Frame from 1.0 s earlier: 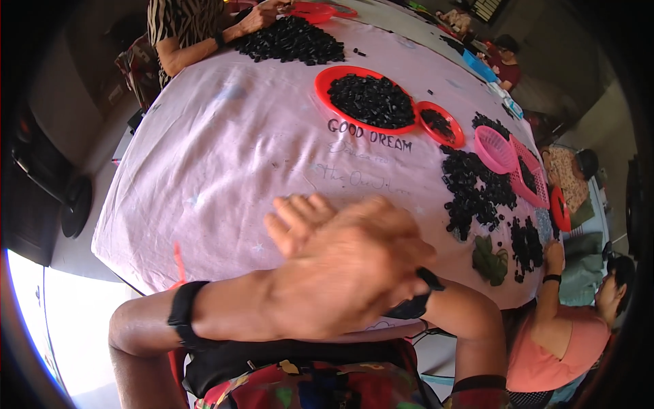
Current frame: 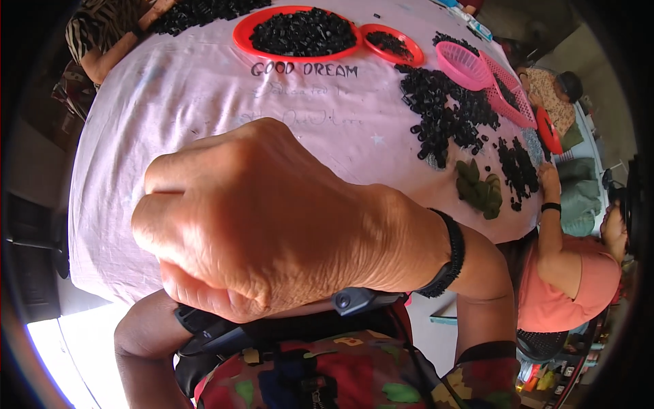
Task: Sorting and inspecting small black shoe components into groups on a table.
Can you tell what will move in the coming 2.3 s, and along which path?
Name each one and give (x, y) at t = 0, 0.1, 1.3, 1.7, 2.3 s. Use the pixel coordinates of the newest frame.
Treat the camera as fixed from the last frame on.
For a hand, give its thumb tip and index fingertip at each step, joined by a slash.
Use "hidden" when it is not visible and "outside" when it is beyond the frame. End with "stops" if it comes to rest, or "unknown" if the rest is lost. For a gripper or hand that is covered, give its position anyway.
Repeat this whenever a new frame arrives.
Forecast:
left hand: (356, 266)/(366, 264) (364, 281)/(373, 278) (356, 267)/(366, 258) (331, 314)/(341, 307) (320, 313)/(326, 312)
right hand: (187, 260)/(203, 240) (187, 310)/(195, 283) (200, 324)/(161, 308) (202, 363)/(155, 335) (190, 349)/(140, 315)

